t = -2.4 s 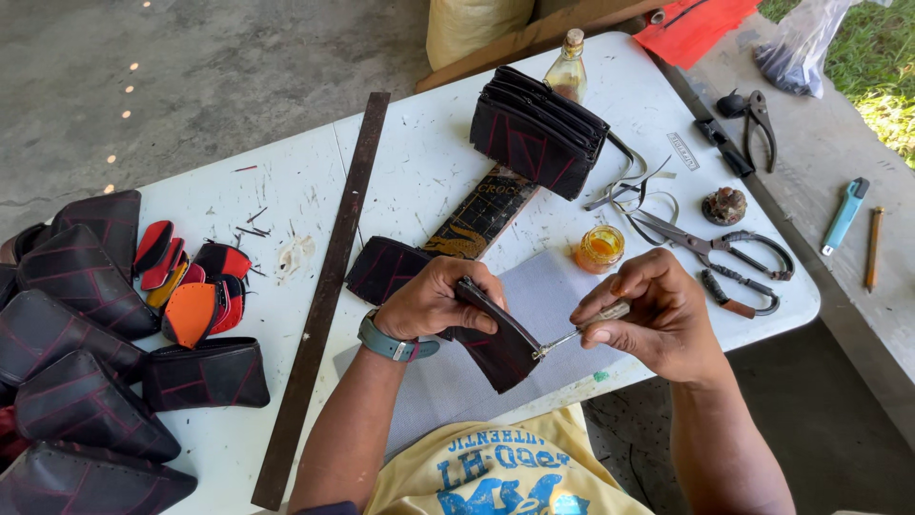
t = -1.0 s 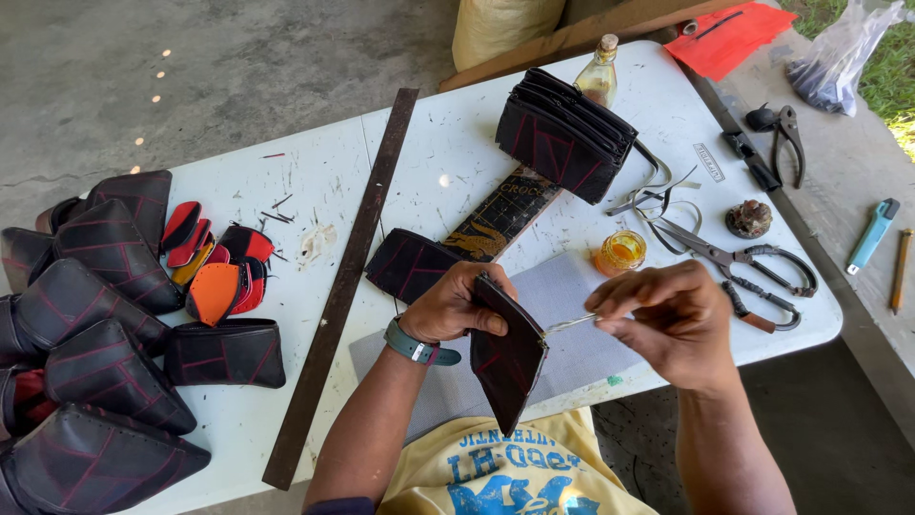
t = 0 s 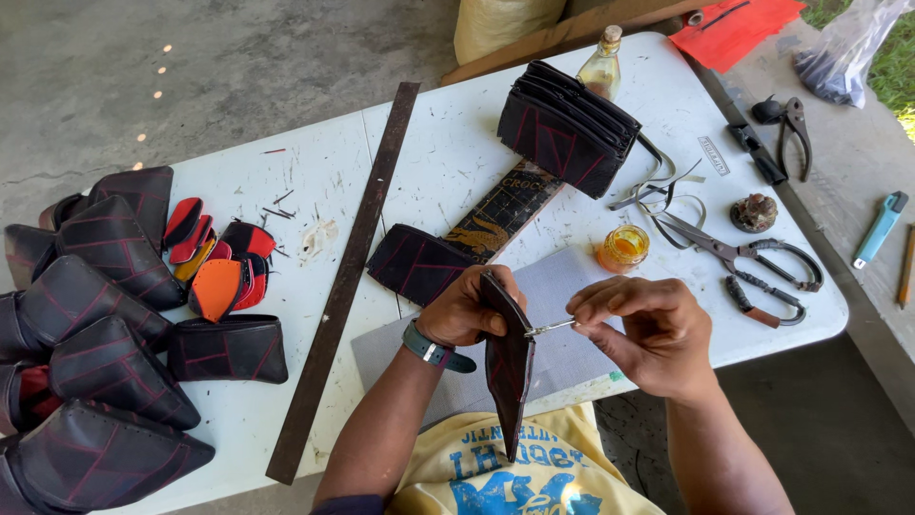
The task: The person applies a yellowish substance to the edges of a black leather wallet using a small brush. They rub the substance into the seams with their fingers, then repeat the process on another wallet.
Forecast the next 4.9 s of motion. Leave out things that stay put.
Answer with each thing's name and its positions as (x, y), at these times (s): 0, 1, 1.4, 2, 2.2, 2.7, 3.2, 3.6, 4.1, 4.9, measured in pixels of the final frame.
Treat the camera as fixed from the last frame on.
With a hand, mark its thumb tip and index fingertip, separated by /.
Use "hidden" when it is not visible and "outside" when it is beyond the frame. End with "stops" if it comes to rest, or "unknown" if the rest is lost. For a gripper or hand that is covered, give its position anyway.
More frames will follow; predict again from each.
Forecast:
black leather wallet with red stitching: (509, 363) (473, 275) (490, 256) (492, 258) (492, 259) (478, 252) (464, 243) (468, 248) (479, 256) (481, 258)
small metal applicator with wooden handle: (572, 322) (746, 173) (679, 265) (638, 270) (616, 289) (609, 317) (635, 337) (633, 302) (588, 297) (583, 295)
left hand: (501, 328)/(504, 305) (481, 312)/(482, 270) (497, 280)/(497, 247) (497, 282)/(506, 254) (498, 282)/(508, 252) (488, 288)/(490, 254) (476, 285)/(474, 242) (476, 284)/(478, 253) (483, 280)/(490, 258) (483, 280)/(491, 260)
right hand: (589, 338)/(618, 309) (755, 175)/(811, 156) (674, 277)/(714, 237) (626, 291)/(670, 267) (614, 309)/(657, 285) (612, 328)/(646, 298) (652, 330)/(672, 306) (651, 298)/(671, 276) (588, 309)/(625, 297) (581, 307)/(616, 301)

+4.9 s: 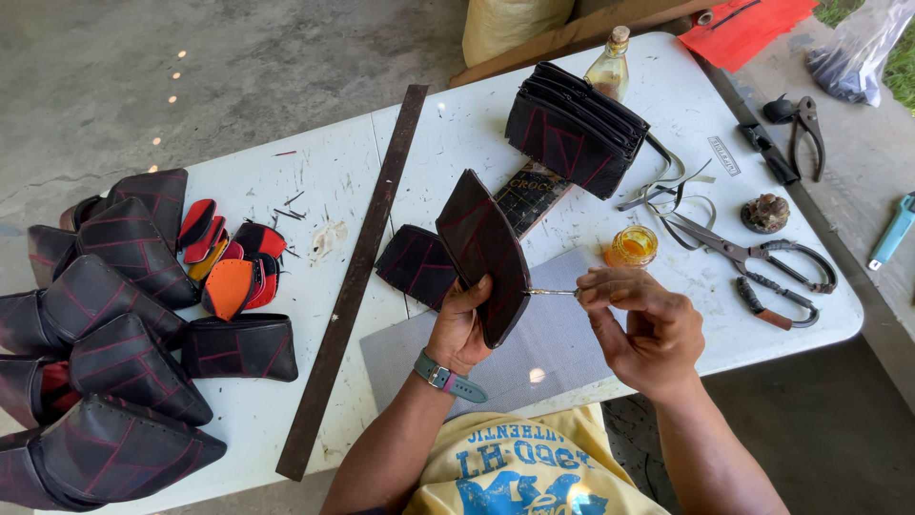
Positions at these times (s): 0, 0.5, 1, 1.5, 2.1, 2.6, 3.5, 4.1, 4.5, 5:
black leather wallet with red stitching: (485, 257) (498, 263) (460, 262) (480, 277) (509, 270) (548, 276) (537, 275) (535, 277) stops
small metal applicator with wooden handle: (576, 293) (580, 281) (718, 238) (705, 252) (688, 271) stops
left hand: (487, 279)/(495, 259) (494, 295)/(511, 266) (461, 302)/(464, 259) (483, 306)/(480, 270) (510, 278)/(508, 256) (532, 286)/(543, 252) (515, 284)/(528, 252) (520, 283)/(523, 255) stops
right hand: (584, 306)/(618, 299) (601, 295)/(639, 270) (730, 239)/(758, 220) (621, 281)/(635, 246) (641, 292)/(651, 254) (634, 355)/(617, 272) (557, 361)/(541, 301) (555, 335)/(542, 284) (600, 311)/(612, 226) (558, 359)/(540, 314)

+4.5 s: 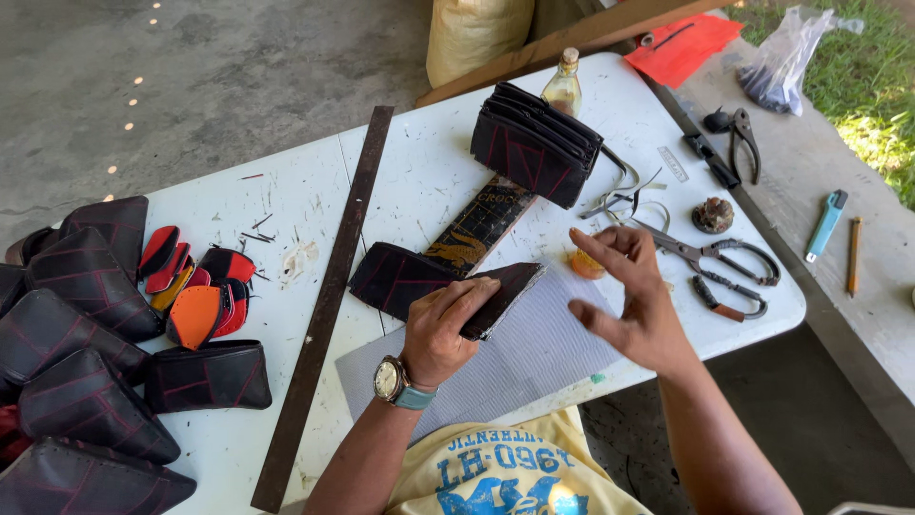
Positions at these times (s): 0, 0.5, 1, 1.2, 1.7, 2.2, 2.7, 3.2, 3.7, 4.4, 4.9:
black leather wallet with red stitching: (500, 296) (503, 293) (499, 307) (518, 318) (471, 330) (480, 346) (478, 345) (474, 340) (475, 333) (471, 339) (473, 279)
left hand: (487, 302)/(494, 276) (488, 297)/(494, 271) (486, 310)/(490, 288) (511, 328)/(506, 304) (475, 309)/(479, 275) (487, 318)/(504, 289) (484, 314)/(502, 288) (479, 311)/(497, 289) (480, 300)/(495, 278) (478, 309)/(495, 279) (473, 293)/(475, 258)
right hand: (566, 316)/(572, 235) (530, 365)/(509, 322) (612, 279)/(609, 234) (597, 280)/(598, 243) (618, 293)/(619, 254) (588, 353)/(555, 283) (561, 353)/(533, 283) (553, 324)/(534, 270) (535, 372)/(506, 324) (541, 308)/(527, 251) (516, 333)/(561, 236)

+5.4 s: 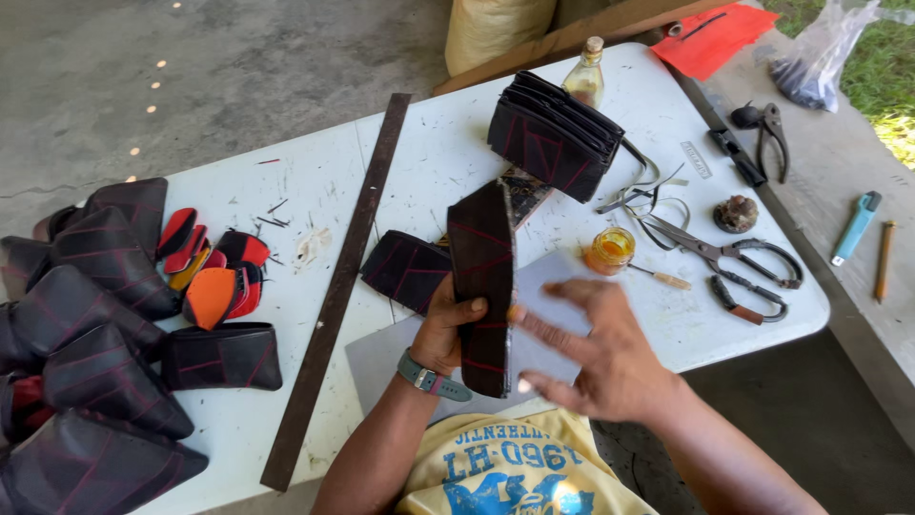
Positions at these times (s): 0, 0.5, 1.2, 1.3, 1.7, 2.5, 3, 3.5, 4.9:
black leather wallet with red stitching: (483, 288) (476, 271) (481, 264) (491, 262) (508, 255) (501, 256) (482, 246) (484, 246) (500, 249)
left hand: (485, 298)/(493, 266) (460, 288)/(474, 261) (480, 291)/(489, 257) (489, 290)/(497, 254) (504, 278)/(510, 242) (499, 279)/(502, 247) (483, 269)/(485, 237) (479, 267)/(487, 251) (498, 260)/(499, 263)
right hand: (537, 361)/(531, 304) (624, 268)/(622, 246) (629, 288)/(630, 255) (631, 299)/(629, 262) (584, 391)/(548, 334) (551, 361)/(527, 304) (578, 374)/(563, 336) (611, 282)/(617, 257) (557, 342)/(540, 290)

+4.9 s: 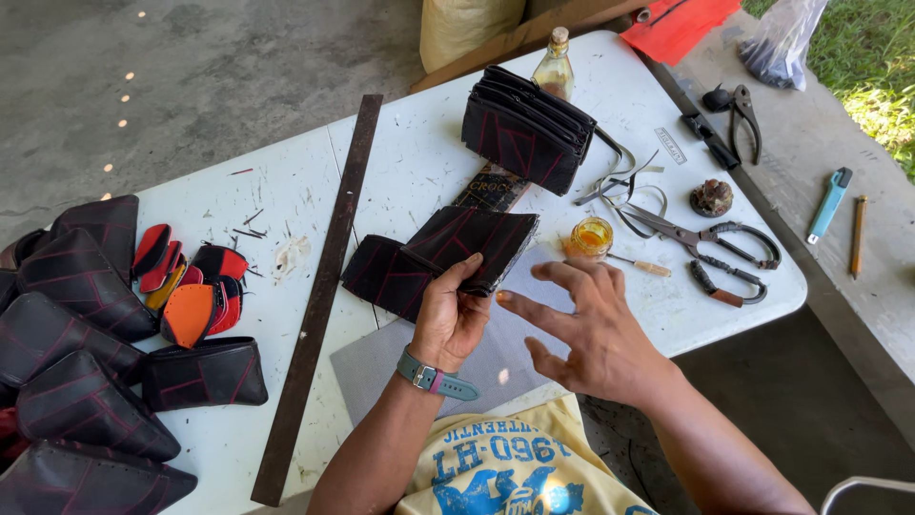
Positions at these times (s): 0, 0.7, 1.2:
left hand: (471, 258)/(471, 262) (464, 257)/(466, 259) (456, 270)/(460, 254)
right hand: (530, 338)/(508, 287) (535, 319)/(501, 285) (591, 265)/(582, 220)

